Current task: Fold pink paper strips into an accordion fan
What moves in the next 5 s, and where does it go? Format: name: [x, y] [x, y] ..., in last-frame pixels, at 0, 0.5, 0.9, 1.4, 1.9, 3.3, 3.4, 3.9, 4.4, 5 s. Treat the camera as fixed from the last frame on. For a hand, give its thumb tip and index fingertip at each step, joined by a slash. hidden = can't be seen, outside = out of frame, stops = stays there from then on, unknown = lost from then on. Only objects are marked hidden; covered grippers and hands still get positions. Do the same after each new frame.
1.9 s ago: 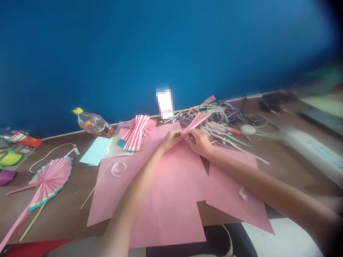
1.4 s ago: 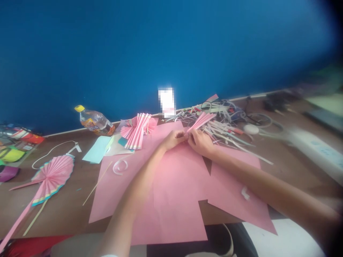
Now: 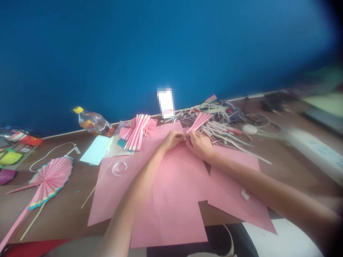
pink accordion-folded paper: [199, 123] [199, 123] [199, 123] [198, 123] [199, 123] [201, 123] [203, 124] [213, 134] [182, 127] [175, 123]
left hand: [188, 139]/[186, 141] [188, 136]/[187, 141] [188, 136]/[187, 140] [187, 134]/[185, 139] [187, 135]/[186, 139] [188, 135]/[184, 139] [188, 135]/[181, 140] [178, 127]/[180, 131] [177, 126]/[179, 127] [175, 125]/[173, 125]
right hand: [188, 139]/[189, 139] [190, 138]/[189, 138] [190, 138]/[190, 138] [191, 136]/[192, 137] [189, 136]/[189, 138] [192, 136]/[187, 131] [192, 138]/[185, 130] [192, 136]/[184, 129] [189, 132]/[182, 128] [180, 123]/[177, 125]

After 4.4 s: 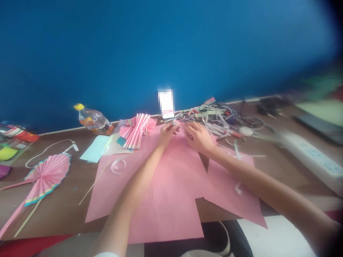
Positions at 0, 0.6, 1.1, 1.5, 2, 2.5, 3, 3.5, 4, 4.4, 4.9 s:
pink accordion-folded paper: [181, 126] [175, 123] [176, 123] stops
left hand: [177, 126]/[178, 127] [175, 125]/[172, 125] [178, 126]/[178, 125] [176, 126]/[174, 125] [178, 127]/[175, 125] [178, 128]/[172, 123] [179, 129]/[172, 126] [180, 130]/[173, 126] stops
right hand: [188, 132]/[182, 127] [180, 123]/[177, 125] [181, 124]/[179, 124] [180, 124]/[178, 126] [182, 124]/[180, 127] [182, 125]/[181, 129] stops

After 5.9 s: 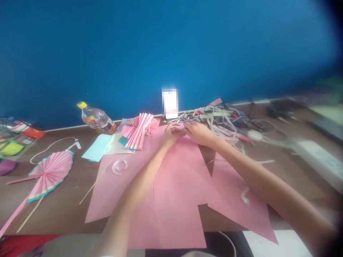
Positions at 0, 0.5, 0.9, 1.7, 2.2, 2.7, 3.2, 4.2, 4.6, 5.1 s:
pink accordion-folded paper: [182, 126] [181, 127] [182, 126] [182, 126] [182, 126] [181, 127] [182, 127] [182, 127] [182, 126] [204, 148]
left hand: [185, 132]/[179, 126] [186, 133]/[180, 127] [185, 131]/[179, 126] [186, 132]/[181, 125] [185, 132]/[180, 125] [186, 133]/[182, 125] [187, 133]/[182, 126] [185, 132]/[180, 126] [185, 130]/[179, 125] [189, 131]/[189, 131]
right hand: [187, 129]/[186, 131] [187, 130]/[186, 131] [188, 127]/[187, 131] [188, 128]/[188, 131] [188, 128]/[187, 131] [187, 130]/[187, 130] [188, 130]/[188, 129] [188, 129]/[183, 124] [186, 127]/[183, 123] [184, 123]/[186, 118]

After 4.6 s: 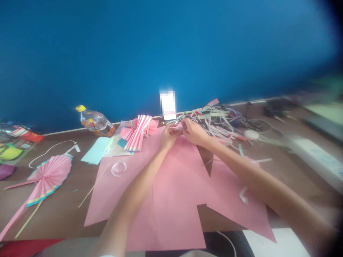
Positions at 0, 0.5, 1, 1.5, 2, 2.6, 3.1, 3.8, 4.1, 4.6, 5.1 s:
pink accordion-folded paper: [180, 127] [202, 149] [177, 154] [174, 156] [176, 154] [174, 157] [175, 153] [186, 150] [192, 151] [195, 150] [193, 149]
left hand: [183, 131]/[177, 126] [187, 132]/[187, 132] [180, 128]/[181, 129] [184, 132]/[183, 135] stops
right hand: [184, 129]/[181, 124] [181, 125]/[183, 119] [181, 130]/[180, 123] [184, 128]/[184, 123] [186, 129]/[186, 123] [182, 128]/[183, 127] [183, 128]/[182, 127] [183, 129]/[183, 128] [182, 129]/[181, 128] [180, 129]/[182, 134] [179, 134]/[181, 134]

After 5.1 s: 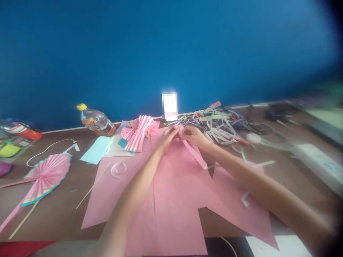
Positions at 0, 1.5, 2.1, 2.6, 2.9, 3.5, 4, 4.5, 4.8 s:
pink accordion-folded paper: [195, 151] [196, 151] [194, 152] [198, 153] [199, 152] [201, 148] [183, 133] stops
right hand: [181, 136]/[183, 136] [180, 136]/[181, 132] [181, 137]/[182, 133] [179, 133]/[180, 139] [179, 133]/[182, 139] [181, 141]/[182, 140] [189, 140]/[191, 140] [184, 135]/[187, 133] [184, 138]/[186, 136]

